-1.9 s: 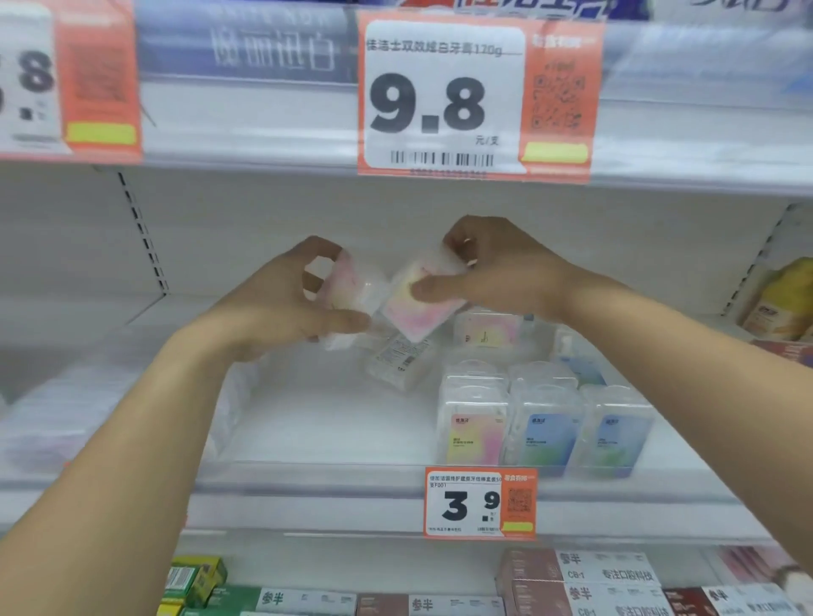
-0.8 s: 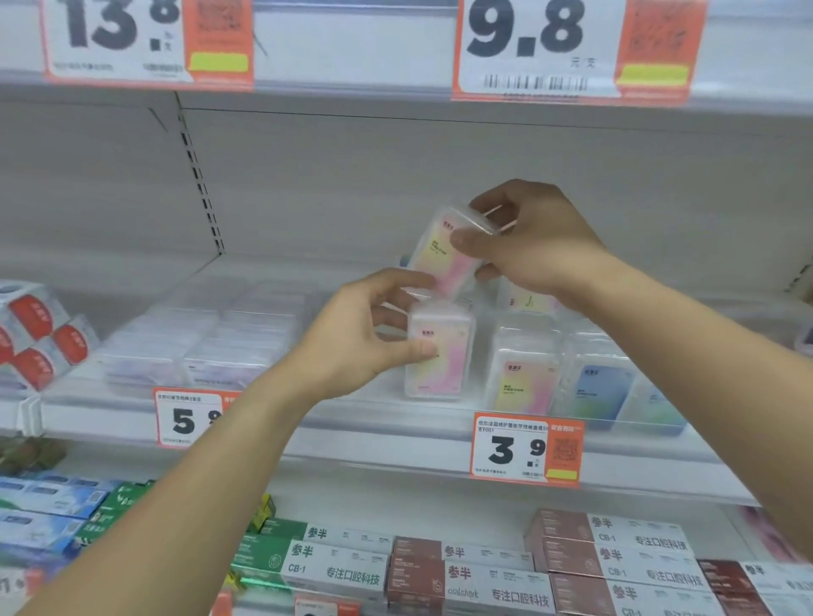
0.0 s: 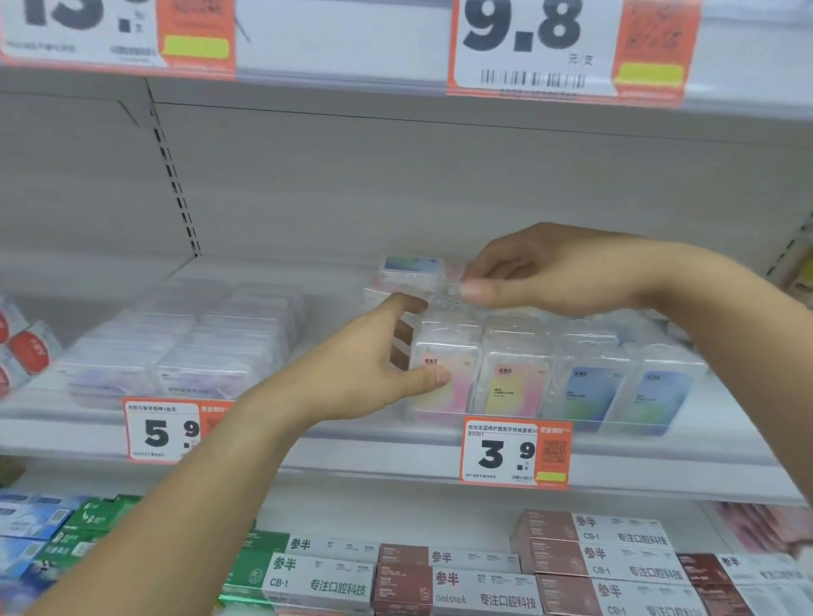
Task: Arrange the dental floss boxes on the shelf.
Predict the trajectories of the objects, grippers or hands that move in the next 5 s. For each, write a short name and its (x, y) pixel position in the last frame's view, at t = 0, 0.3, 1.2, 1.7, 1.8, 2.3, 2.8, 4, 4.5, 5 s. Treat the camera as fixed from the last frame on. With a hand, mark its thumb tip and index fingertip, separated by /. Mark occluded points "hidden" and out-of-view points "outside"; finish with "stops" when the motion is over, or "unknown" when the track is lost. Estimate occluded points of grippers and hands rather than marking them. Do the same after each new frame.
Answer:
pink-yellow label floss box: (516, 296) (516, 296) (516, 296) (516, 296) (516, 296) (516, 296) (516, 296) (516, 296) (516, 296) (514, 268)
blue-green label floss box: hidden hidden hidden hidden hidden hidden (619, 320) (656, 335) stops
left hand: (452, 372)/(436, 301) (455, 376)/(437, 301) (462, 389)/(452, 319) (514, 387)/(499, 313) (512, 387)/(497, 317) (517, 388)/(499, 312) (614, 288)/(594, 284) (656, 381)/(612, 315) (451, 271)/(438, 288) (465, 318)/(417, 316)
right hand: (459, 294)/(461, 291) (491, 390)/(464, 310) (475, 395)/(463, 302) (629, 408)/(584, 327) (623, 400)/(587, 333) (627, 403)/(583, 331) (596, 340)/(610, 322) (649, 330)/(621, 334) (545, 279)/(531, 262) (499, 263)/(512, 257)

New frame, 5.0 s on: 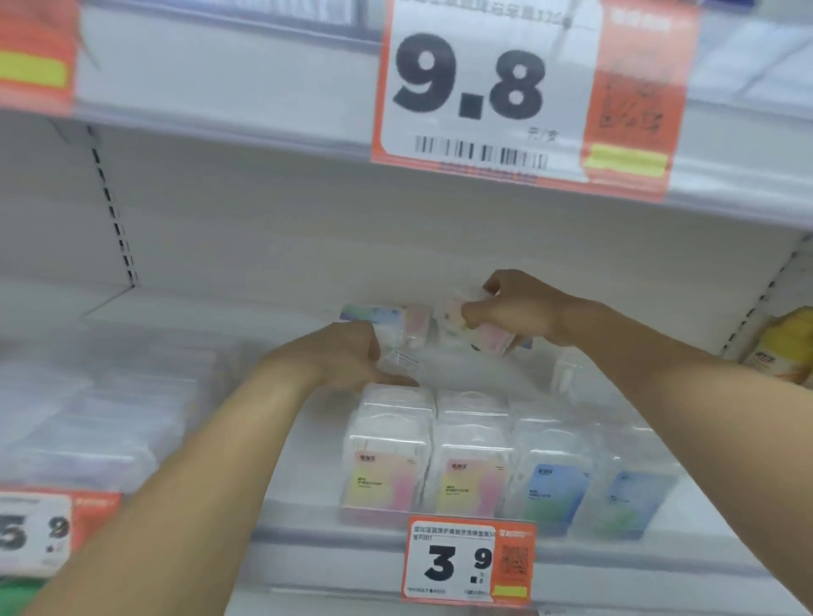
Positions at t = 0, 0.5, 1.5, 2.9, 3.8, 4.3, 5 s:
pink-yellow label floss box: (396, 362) (373, 288) (375, 258) (389, 297) (389, 376) (395, 382) (400, 374)
pink-yellow label floss box: (480, 325) (484, 324) (524, 270) (509, 307) (465, 382) stops
left hand: (422, 384)/(372, 375) (363, 251)/(370, 275) (363, 227)/(377, 248) (412, 299)/(407, 268) (401, 352)/(390, 372) (416, 358)/(408, 388) (373, 299)/(369, 313)
right hand: (463, 322)/(477, 316) (475, 284)/(466, 298) (528, 263)/(556, 259) (510, 306)/(570, 263) (440, 365)/(443, 360) (446, 364)/(460, 389) (449, 317)/(458, 328)

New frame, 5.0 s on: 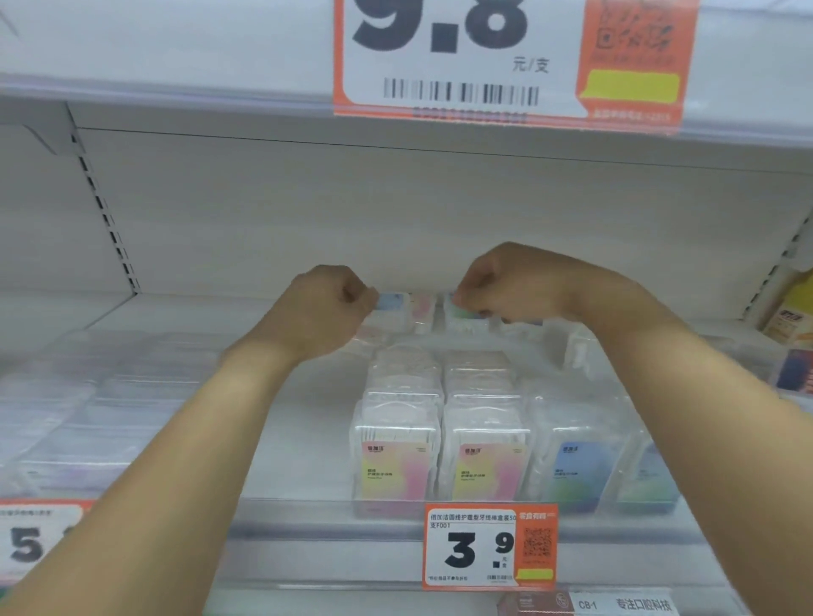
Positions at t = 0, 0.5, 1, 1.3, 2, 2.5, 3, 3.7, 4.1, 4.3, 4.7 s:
blue-green label floss box: (389, 306) (350, 285) (353, 275) (383, 263) (589, 316) (575, 369) (560, 368) (540, 368) stops
blue-green label floss box: (467, 315) (471, 314) (477, 324) (479, 242) (676, 305) (631, 367) (621, 372) stops
blue-green label floss box: (572, 345) (572, 345) (572, 345) (572, 345) (572, 345) (572, 345) (572, 345) (572, 345) (576, 341) (589, 327) (609, 307)
left hand: (373, 287)/(371, 302) (386, 302)/(346, 297) (407, 294)/(353, 253) (415, 239)/(370, 247) (598, 291)/(583, 247) (585, 329)/(546, 363) (571, 355)/(529, 375) (576, 294)/(543, 307) (538, 297)/(516, 294) (558, 305)/(529, 283) (547, 333)/(524, 292)
right hand: (453, 298)/(463, 310) (451, 333)/(448, 288) (441, 359)/(463, 311) (469, 241)/(494, 213) (714, 279)/(712, 248) (640, 350)/(624, 340) (622, 344)/(599, 362) (611, 306)/(610, 287) (578, 330)/(597, 319) (593, 313)/(615, 295) (646, 286)/(632, 258)

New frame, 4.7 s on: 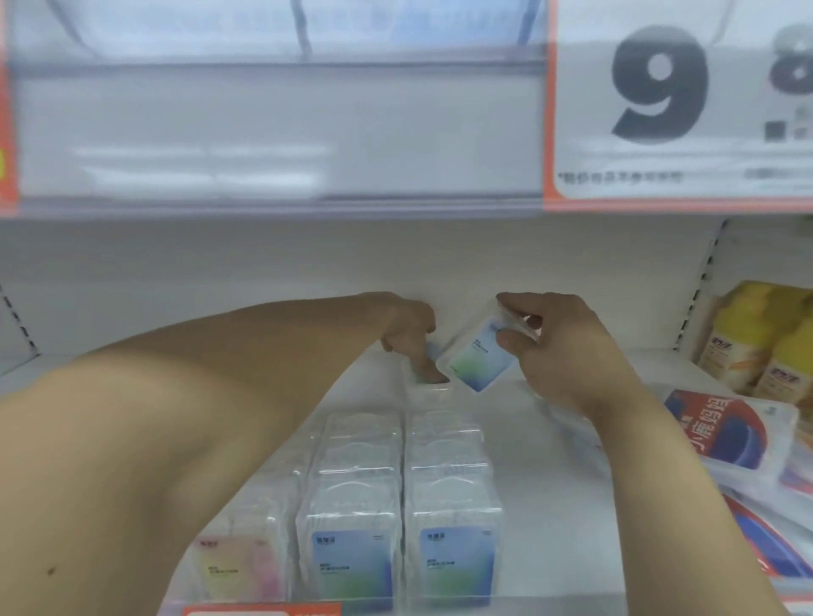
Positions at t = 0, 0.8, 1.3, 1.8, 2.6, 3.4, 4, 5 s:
blue-green label floss box: (428, 365) (338, 360) (364, 396) (362, 409) (365, 407) (357, 405) stops
blue-green label floss box: (484, 349) (459, 370) (454, 396) (436, 403) (438, 405) (430, 405) stops
pink-yellow label floss box: (224, 386) (224, 386) (224, 386) hidden hidden hidden (229, 380) (158, 323)
pink-yellow label floss box: (295, 362) (295, 362) (295, 362) (295, 362) (295, 362) (295, 362) (295, 362) (282, 342)
left hand: (438, 378)/(428, 332) (340, 328)/(355, 314) (379, 391)/(386, 377) (368, 384)/(374, 397) (379, 393)/(374, 413) (377, 375)/(371, 392) (249, 401)/(238, 362) (186, 274)/(171, 306)
right hand: (507, 326)/(498, 295) (463, 335)/(461, 316) (459, 381)/(450, 371) (427, 364)/(427, 381) (432, 385)/(442, 415) (427, 392)/(468, 417) (278, 346)/(299, 344) (273, 365)/(284, 304)

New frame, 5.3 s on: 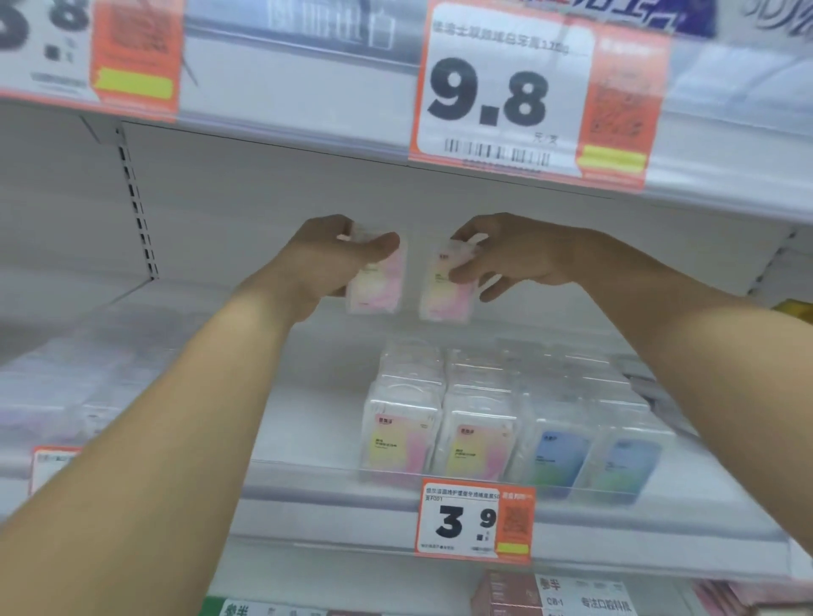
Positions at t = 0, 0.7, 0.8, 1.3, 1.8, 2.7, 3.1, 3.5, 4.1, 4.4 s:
pink-yellow label floss box: (375, 271) (398, 338) (397, 338) (410, 342) (421, 339) stops
pink-yellow label floss box: (448, 282) (464, 329) (463, 331) (471, 345) (474, 345) (474, 345) (474, 345) (474, 345) hidden hidden
left hand: (398, 238)/(381, 243) (408, 323)/(413, 338) (399, 321)/(407, 342) (421, 327)/(419, 349) (432, 315)/(410, 309) (457, 276)/(439, 279) (442, 362)/(402, 313) (432, 366)/(397, 318) (443, 361)/(417, 313) (441, 364)/(415, 317)
right hand: (453, 281)/(448, 252) (461, 314)/(448, 304) (462, 314)/(450, 306) (441, 322)/(456, 343) (540, 270)/(528, 299) (619, 346)/(583, 325) (584, 380)/(581, 329) (602, 365)/(582, 334) (440, 321)/(433, 311) (438, 333)/(444, 347)

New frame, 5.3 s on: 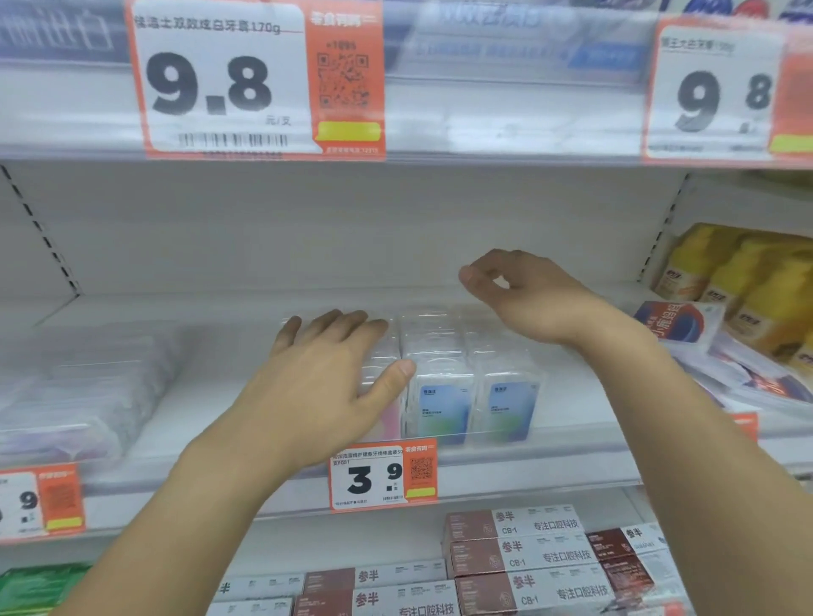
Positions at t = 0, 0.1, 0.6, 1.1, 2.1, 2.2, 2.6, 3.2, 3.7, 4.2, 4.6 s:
red-blue label floss box: (676, 324) (676, 324) (678, 329) (606, 315) (600, 316) (600, 316) (600, 316) (600, 316) (600, 316) (600, 316) (612, 312)
red-blue label floss box: (675, 387) (675, 387) (675, 387) (663, 388) (647, 377) (655, 379) (689, 367) (676, 374) (675, 391) (680, 390) (656, 381)
red-blue label floss box: hidden hidden hidden hidden (582, 366) (584, 368) (611, 382) (591, 368) (622, 392) (641, 394) (616, 393)
red-blue label floss box: (762, 377) (762, 377) (762, 352) (762, 333) (687, 325) (688, 324) (701, 328) (701, 328) (701, 328) (701, 328) (655, 316)
left hand: (406, 358)/(388, 321) (418, 343)/(398, 311) (698, 389)/(677, 323) (618, 345)/(616, 305) (618, 388)/(577, 335) (621, 387)/(575, 342) (656, 403)/(615, 346) (601, 379)/(606, 358) (673, 404)/(654, 355) (692, 393)/(677, 362) (603, 347)/(612, 294)
right hand: (462, 264)/(461, 271) (513, 278)/(509, 281) (696, 342)/(708, 323) (686, 370)/(731, 311) (659, 373)/(687, 334) (670, 374)/(697, 333) (736, 346)/(745, 337) (693, 371)/(710, 339) (700, 394)/(700, 374) (692, 370)/(695, 370) (644, 326)/(676, 296)

